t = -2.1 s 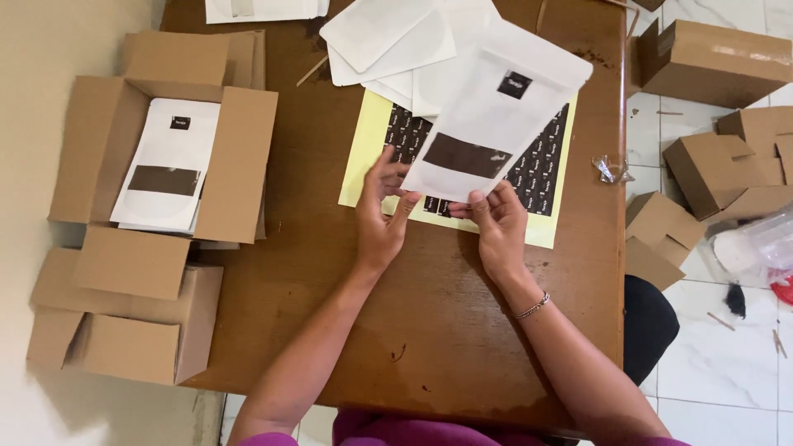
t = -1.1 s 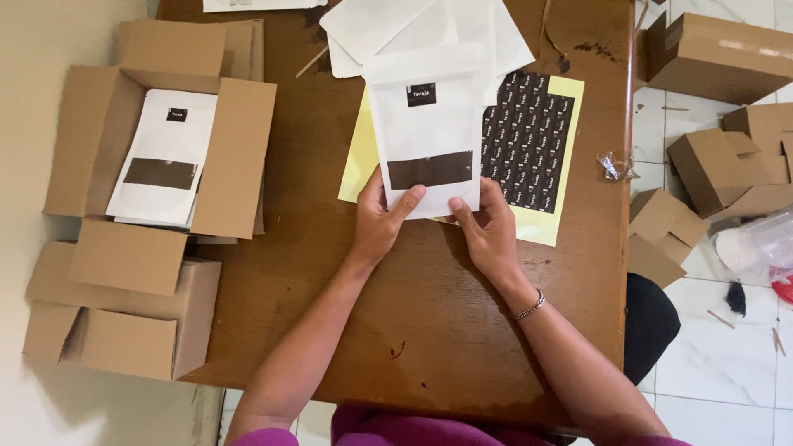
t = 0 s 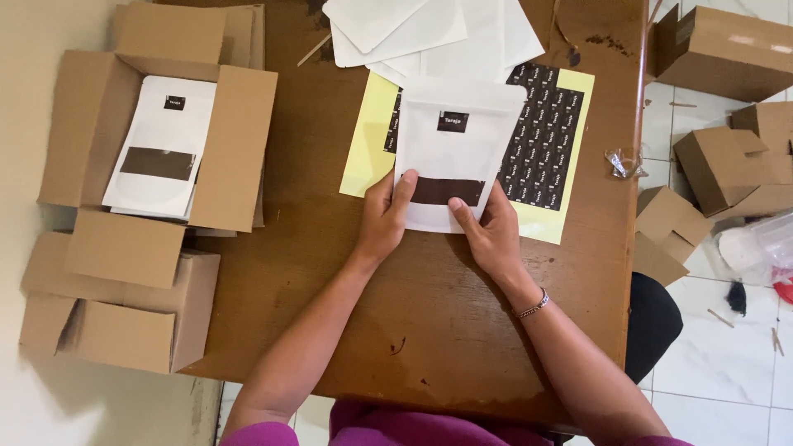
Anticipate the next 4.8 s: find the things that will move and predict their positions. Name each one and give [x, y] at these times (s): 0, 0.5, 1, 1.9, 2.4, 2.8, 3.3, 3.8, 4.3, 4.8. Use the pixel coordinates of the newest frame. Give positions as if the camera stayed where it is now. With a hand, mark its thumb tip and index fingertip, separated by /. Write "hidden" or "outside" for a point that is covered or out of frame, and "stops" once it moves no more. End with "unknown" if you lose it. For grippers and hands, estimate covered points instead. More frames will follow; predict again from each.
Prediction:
white pouch with black label and window: [451, 159] [448, 161] [431, 134] [440, 151] [459, 133] [442, 142] [530, 112] [469, 129] [452, 133] [437, 145]
left hand: [414, 174]/[424, 194] [413, 176]/[423, 195] [367, 168]/[391, 151] [341, 164]/[368, 148] [373, 167]/[404, 149] [347, 166]/[384, 145] [354, 167]/[392, 149] [356, 170]/[397, 152] [394, 182]/[414, 170] [405, 183]/[417, 202]
right hand: [450, 202]/[460, 193] [454, 202]/[461, 195] [477, 192]/[471, 182] [499, 191]/[490, 181] [503, 188]/[495, 178] [500, 189]/[492, 175] [515, 185]/[505, 172] [505, 189]/[497, 179] [493, 190]/[486, 180] [480, 195]/[476, 186]

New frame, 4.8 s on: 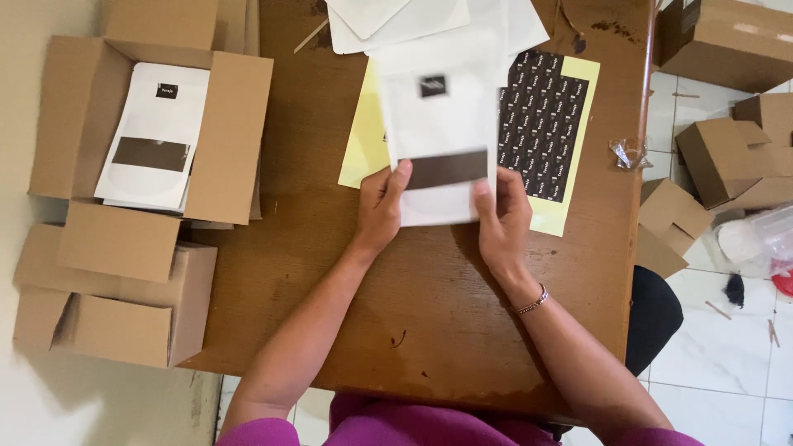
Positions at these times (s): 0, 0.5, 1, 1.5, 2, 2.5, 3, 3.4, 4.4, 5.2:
white pouch with black label and window: [439, 131] [448, 143] [451, 145] [455, 149] [455, 149] [453, 149] [450, 153] [455, 156] [450, 146] [451, 146]
left hand: [405, 170]/[418, 190] [431, 178]/[425, 195] [453, 204]/[437, 178] [453, 194]/[439, 189] [440, 179]/[426, 203] [459, 204]/[439, 180] [418, 168]/[418, 195] [457, 200]/[439, 182] [432, 180]/[430, 182] [423, 175]/[430, 182]
right hand: [482, 184]/[478, 174] [470, 186]/[476, 179] [461, 188]/[468, 188] [457, 190]/[468, 198] [470, 182]/[468, 197] [482, 183]/[474, 199] [438, 200]/[458, 194] [474, 185]/[472, 201] [467, 186]/[469, 189] [451, 189]/[465, 185]

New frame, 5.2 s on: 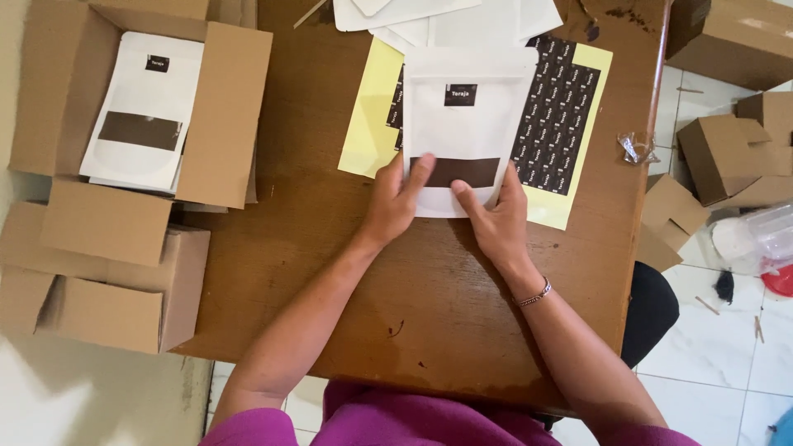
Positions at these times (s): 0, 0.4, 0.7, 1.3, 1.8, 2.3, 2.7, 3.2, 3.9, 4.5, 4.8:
white pouch with black label and window: [458, 135] [462, 135] [466, 134] [476, 100] [471, 98] [502, 95] [484, 82] [469, 73] [477, 63] [483, 65] [471, 73]
left hand: [429, 164]/[435, 172] [434, 164]/[440, 161] [459, 188]/[450, 161] [463, 179]/[453, 167] [456, 177]/[448, 163] [439, 185]/[460, 150] [417, 165]/[440, 136] [402, 156]/[428, 126] [398, 146]/[437, 152] [413, 159]/[436, 161] [420, 170]/[425, 180]
right hand: [457, 180]/[471, 176] [453, 181]/[473, 173] [502, 170]/[484, 179] [504, 164]/[482, 174] [507, 168]/[484, 177] [531, 162]/[505, 161] [551, 166]/[504, 142] [509, 174]/[488, 156] [503, 164]/[495, 147] [511, 161]/[505, 141] [512, 161]/[505, 141]

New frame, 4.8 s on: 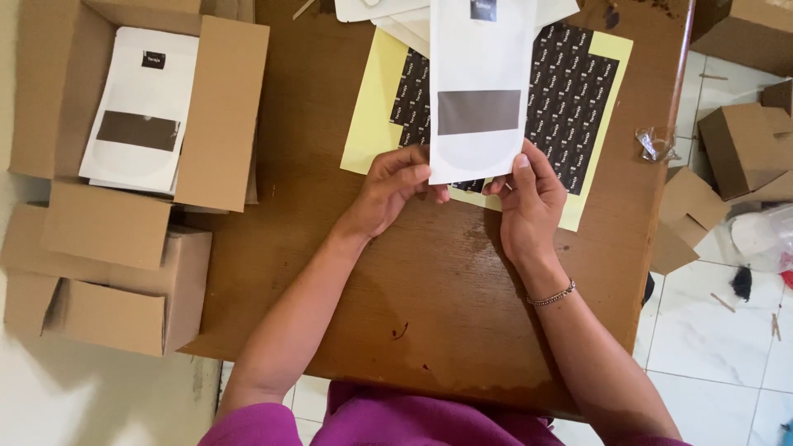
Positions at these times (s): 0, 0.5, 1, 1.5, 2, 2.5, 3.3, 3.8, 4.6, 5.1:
white pouch with black label and window: [481, 67] [474, 69] [513, 71] [521, 99] [475, 115] [477, 132] [481, 147] [496, 149] [471, 119] [469, 107]
left hand: [425, 171]/[430, 180] [431, 172]/[435, 183] [439, 161]/[429, 161] [437, 156]/[441, 146] [446, 170]/[446, 160] [434, 165]/[436, 178] [460, 181]/[446, 188] [476, 173]/[456, 187] [454, 165]/[449, 162] [439, 152]/[438, 167]
right hand: [523, 160]/[516, 139] [526, 159]/[518, 136] [518, 160]/[518, 144] [492, 170]/[494, 172] [468, 177]/[479, 189] [466, 179]/[474, 180] [491, 174]/[486, 184] [480, 171]/[492, 176] [470, 170]/[482, 168] [471, 168]/[477, 175]

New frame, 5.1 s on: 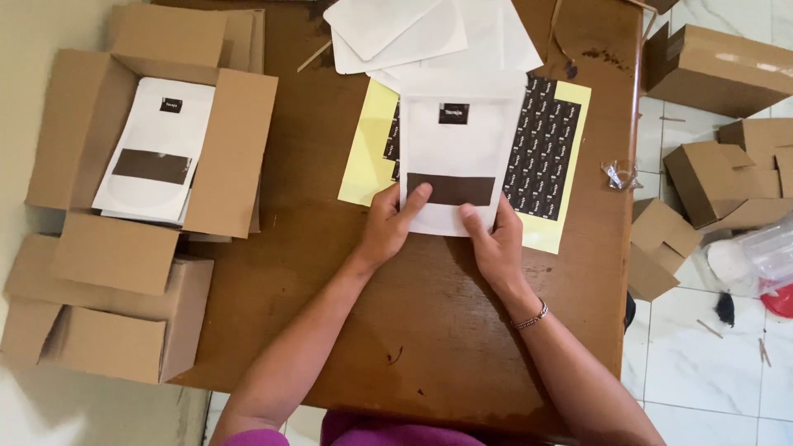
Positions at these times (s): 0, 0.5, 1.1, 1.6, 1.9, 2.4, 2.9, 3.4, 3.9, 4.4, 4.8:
white pouch with black label and window: [452, 154] [459, 162] [462, 176] [460, 177] [463, 179] [461, 180] [460, 182] [456, 175] [455, 158] [459, 156] [465, 136]
left hand: [428, 194]/[428, 207] [446, 206]/[441, 206] [445, 206]/[442, 211] [443, 208]/[437, 213] [442, 204]/[435, 215] [446, 206]/[433, 220] [443, 201]/[428, 221] [442, 198]/[429, 219] [438, 201]/[435, 205] [442, 206]/[438, 196] [448, 212]/[440, 199]
right hand: [457, 206]/[463, 213] [466, 204]/[468, 213] [458, 209]/[468, 214] [463, 207]/[468, 216] [465, 206]/[468, 219] [464, 205]/[469, 217] [475, 202]/[471, 215] [463, 204]/[467, 215] [460, 202]/[465, 211] [459, 201]/[465, 208] [468, 201]/[470, 207]

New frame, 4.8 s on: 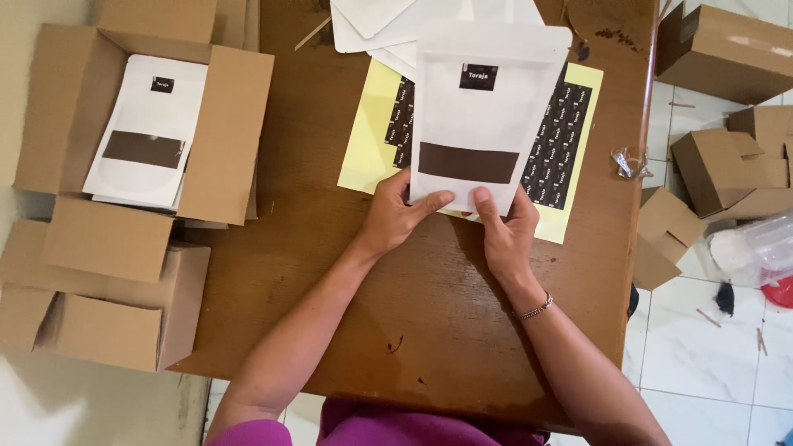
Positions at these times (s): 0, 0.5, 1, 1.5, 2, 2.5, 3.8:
white pouch with black label and window: [475, 121] [470, 113] [459, 113] [475, 115] [464, 124] [435, 109] [490, 147]
left hand: [453, 200]/[445, 186] [445, 189]/[437, 192] [452, 194]/[447, 199] [452, 190]/[447, 193] [451, 200]/[450, 192] [439, 190]/[439, 183] [446, 189]/[440, 174]
right hand: [474, 189]/[476, 195] [467, 194]/[467, 206] [478, 194]/[465, 201] [475, 197]/[465, 199] [461, 198]/[460, 202] [455, 205]/[461, 203] [517, 181]/[533, 162]

